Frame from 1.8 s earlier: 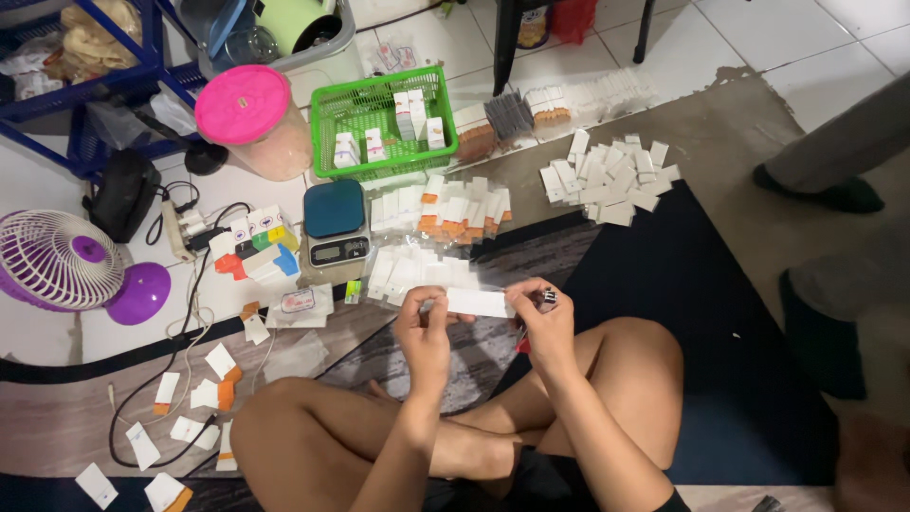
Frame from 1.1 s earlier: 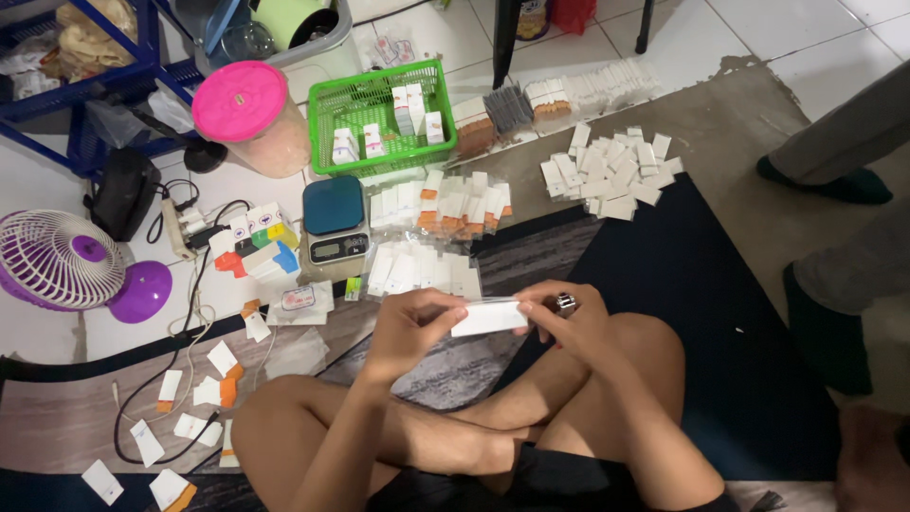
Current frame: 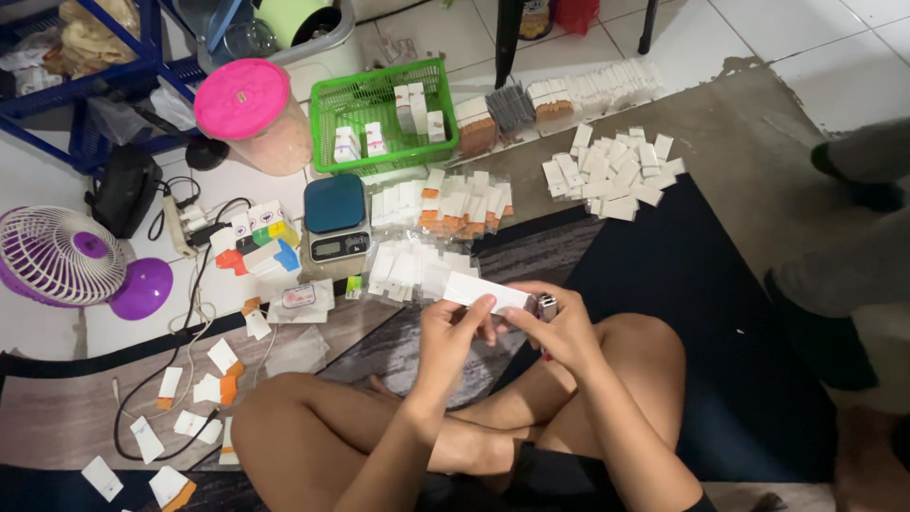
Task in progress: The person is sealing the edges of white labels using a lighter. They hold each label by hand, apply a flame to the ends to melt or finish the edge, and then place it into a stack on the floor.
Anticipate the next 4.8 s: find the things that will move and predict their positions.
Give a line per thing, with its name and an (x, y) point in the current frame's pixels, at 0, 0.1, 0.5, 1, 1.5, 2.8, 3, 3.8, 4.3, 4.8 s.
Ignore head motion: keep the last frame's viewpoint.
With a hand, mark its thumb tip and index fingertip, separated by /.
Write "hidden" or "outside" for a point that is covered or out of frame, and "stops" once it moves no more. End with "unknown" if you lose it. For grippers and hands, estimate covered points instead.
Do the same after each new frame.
small pink and white stapler: (546, 307) (545, 310) (537, 317) (539, 327) (545, 338) (556, 303) (556, 304) (552, 306) (554, 304) (551, 312)
white label in clear sleeve: (485, 294) (486, 296) (478, 297) (492, 296) (488, 293) (503, 330) stops
left hand: (500, 293)/(495, 324) (494, 295)/(490, 330) (508, 291)/(505, 290) (464, 285)/(466, 287) (462, 275)/(463, 274) (471, 296)/(484, 291) (502, 312)/(494, 304) (501, 305)/(497, 303) (518, 311)/(504, 301) (499, 303)/(498, 311)
right hand: (507, 313)/(508, 291) (504, 309)/(501, 296) (502, 314)/(501, 304) (501, 309)/(496, 316) (517, 325)/(517, 297) (511, 300)/(519, 290) (512, 300)/(519, 289) (509, 302)/(511, 295) stops

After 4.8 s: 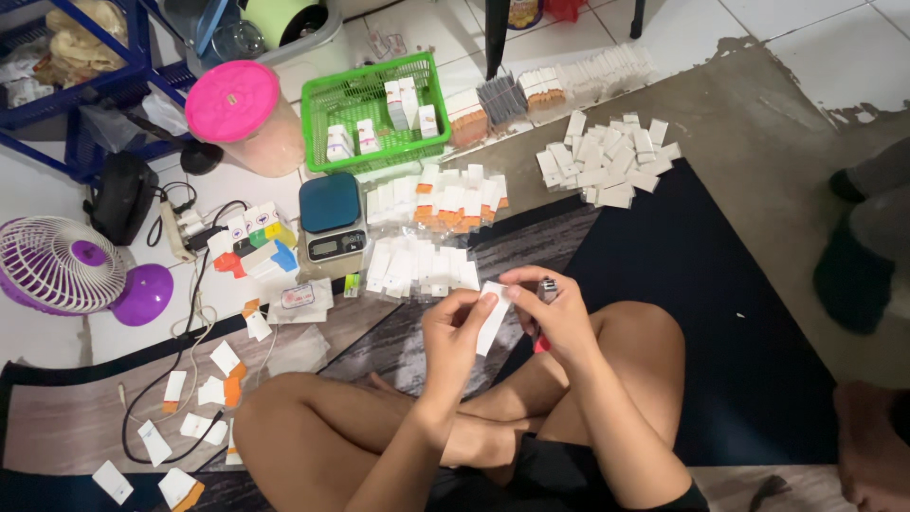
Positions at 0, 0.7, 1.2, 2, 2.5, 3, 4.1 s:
small pink and white stapler: (546, 302) (558, 290) (546, 301) (590, 280) (590, 268) (579, 268) (505, 280)
white label in clear sleeve: (491, 319) (505, 314) (502, 311) (489, 331) (550, 149) stops
white label in clear sleeve: hidden (469, 278) (469, 278) (469, 278) (469, 264) (469, 254) (456, 242)
left hand: (495, 295)/(494, 302) (508, 305)/(503, 311) (521, 311)/(515, 317) (490, 335)/(484, 323) (527, 162)/(494, 153) (477, 279)/(452, 269) (473, 250)/(466, 240)
right hand: (508, 291)/(505, 281) (586, 248)/(567, 266) (571, 255)/(558, 289) (618, 247)/(607, 267) (609, 236)/(598, 257) (596, 233)/(586, 252) (478, 265)/(479, 266)

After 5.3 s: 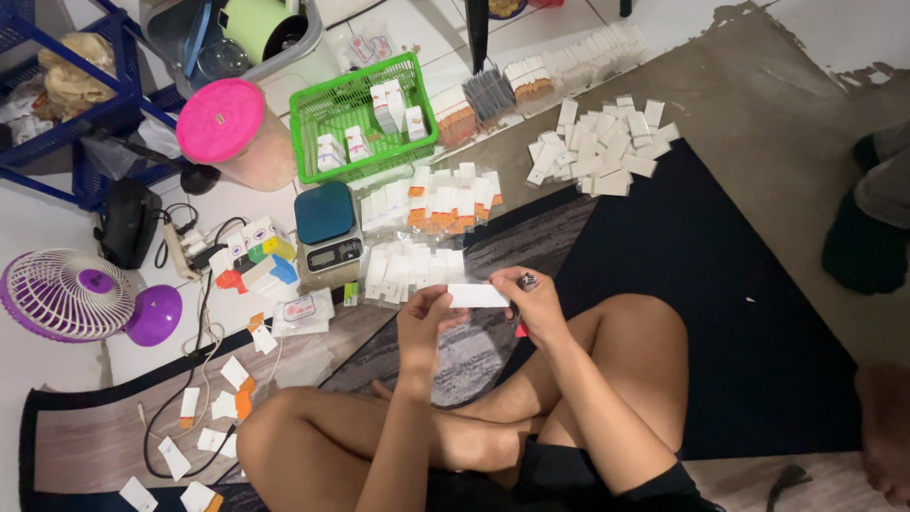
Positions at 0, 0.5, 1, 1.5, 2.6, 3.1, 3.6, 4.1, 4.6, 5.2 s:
small pink and white stapler: (525, 290) (520, 292) (536, 296) (560, 313) (518, 312) (515, 315) (534, 304) (529, 300) (537, 310) (533, 302)
white label in clear sleeve: (478, 296) (473, 299) (480, 304) (489, 331) (462, 296) (469, 287) (457, 279) (492, 326) (497, 338) (492, 325)
left hand: (450, 294)/(447, 289) (463, 299)/(453, 283) (464, 297)/(460, 290) (460, 336)/(471, 332) (489, 285)/(486, 281) (443, 277)/(442, 281) (434, 272)/(434, 265) (489, 303)/(488, 294) (491, 305)/(488, 308) (499, 314)/(491, 313)
right hand: (492, 280)/(491, 275) (487, 289)/(485, 282) (501, 296)/(490, 285) (517, 326)/(508, 328) (481, 307)/(480, 293) (479, 303)/(477, 295) (498, 291)/(496, 264) (493, 300)/(492, 291) (500, 302)/(499, 300) (499, 296)/(503, 282)

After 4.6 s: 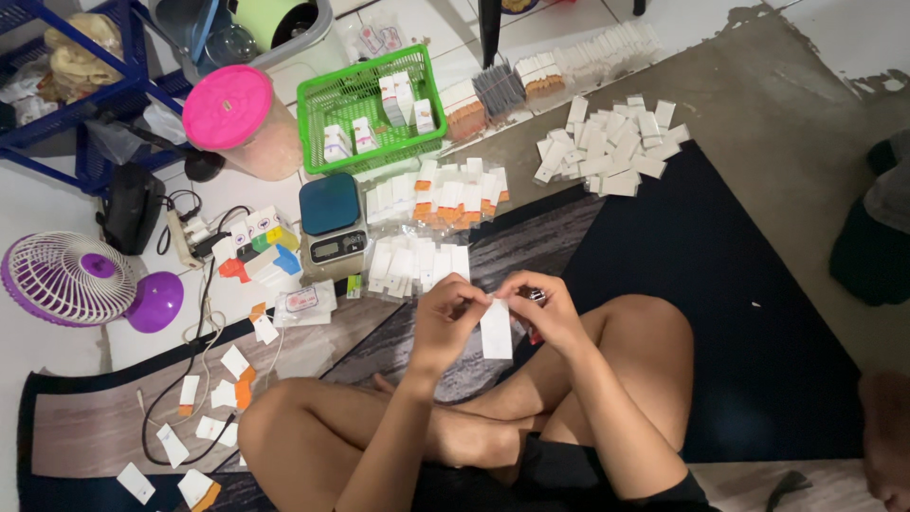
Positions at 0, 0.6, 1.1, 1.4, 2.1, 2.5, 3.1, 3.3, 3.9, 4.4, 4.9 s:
small pink and white stapler: (536, 303) (532, 295) (531, 298) (546, 308) (549, 308) (541, 304) (534, 302) (535, 302) (563, 295) (547, 308) (547, 306)
white label in clear sleeve: (496, 329) (492, 316) (490, 313) (491, 310) (491, 320) (489, 323) (489, 321) (489, 321) (503, 321) (500, 325) (508, 319)
left hand: (491, 297)/(488, 299) (499, 306)/(491, 305) (485, 293)/(481, 294) (483, 292)/(482, 298) (491, 300)/(484, 301) (490, 299)/(486, 301) (485, 301)/(483, 303) (489, 297)/(486, 302) (504, 308)/(496, 312) (520, 317)/(513, 319) (525, 316)/(520, 315)
right hand: (500, 295)/(499, 292) (499, 288)/(504, 275) (498, 288)/(507, 278) (548, 265)/(548, 253) (511, 288)/(503, 284) (499, 293)/(503, 281) (498, 293)/(500, 287) (495, 291)/(497, 284) (586, 255)/(581, 254) (563, 267)/(558, 267) (564, 264)/(559, 266)

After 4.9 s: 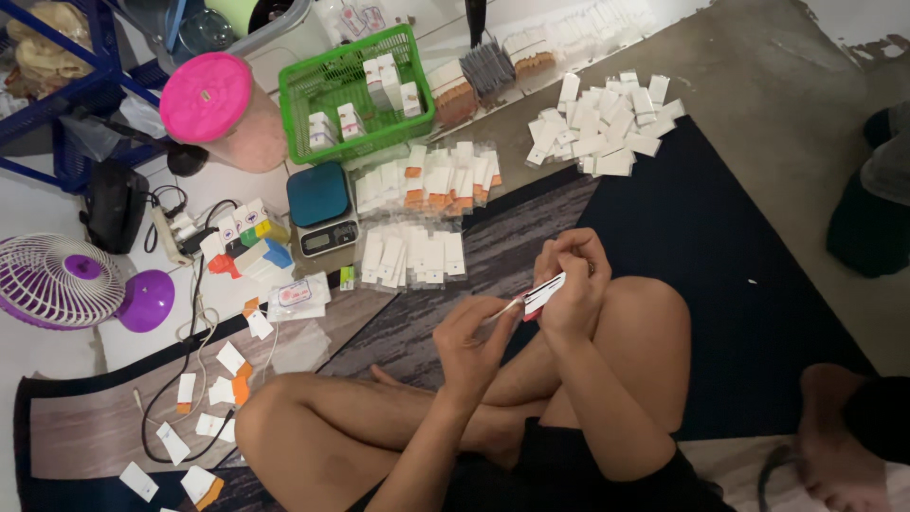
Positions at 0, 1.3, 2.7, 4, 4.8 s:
small pink and white stapler: (543, 294) (602, 264) (586, 264) (497, 296) (523, 426)
white label in clear sleeve: (502, 311) (487, 344) (525, 164) stops
white and tan label in clear sleeve: (454, 255) (454, 255) (454, 255) (437, 297) (447, 438)
left hand: (521, 305)/(516, 305) (485, 339)/(484, 326) (438, 254)/(435, 260) (446, 283)/(434, 270) (420, 455)/(424, 438)
right hand: (559, 251)/(554, 253) (625, 231)/(615, 231) (608, 236)/(599, 242) (463, 290)/(469, 292) (479, 428)/(485, 434)

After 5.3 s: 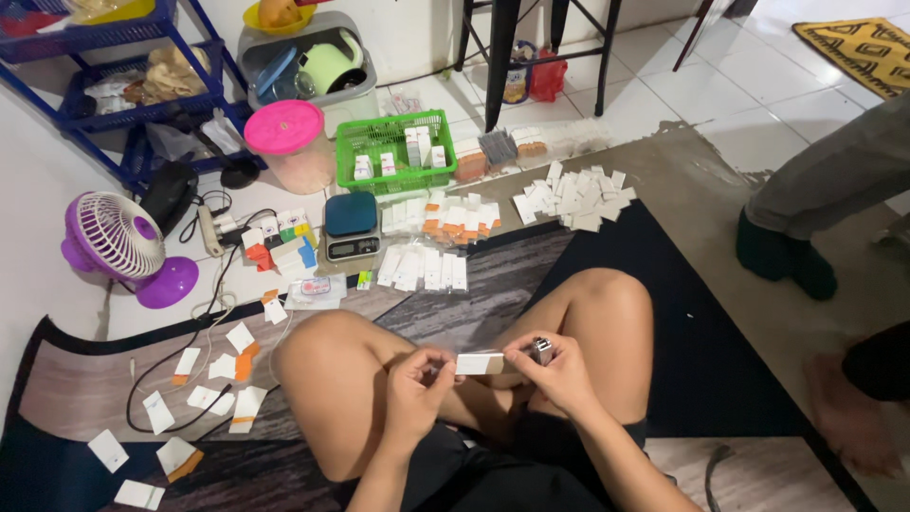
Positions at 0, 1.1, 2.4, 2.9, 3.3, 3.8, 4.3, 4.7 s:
small pink and white stapler: (540, 351) (542, 273) (510, 226) (508, 241) (506, 245) (505, 200) (512, 203) (511, 210)
white and tan label in clear sleeve: (483, 364) (480, 296) (455, 217) (465, 223) (463, 225) (468, 221) (479, 243) (477, 246)
left hand: (454, 363)/(454, 363) (461, 287)/(461, 272) (486, 216)/(483, 214) (443, 208)/(445, 211) (437, 202)/(438, 203) (476, 213)/(472, 207) (474, 214)/(471, 210) (445, 213)/(451, 206)
right hand: (507, 352)/(507, 355) (507, 284)/(500, 276) (478, 225)/(478, 219) (479, 234)/(480, 227) (473, 250)/(478, 231) (474, 210)/(472, 195) (479, 208)/(482, 209) (477, 216)/(488, 208)

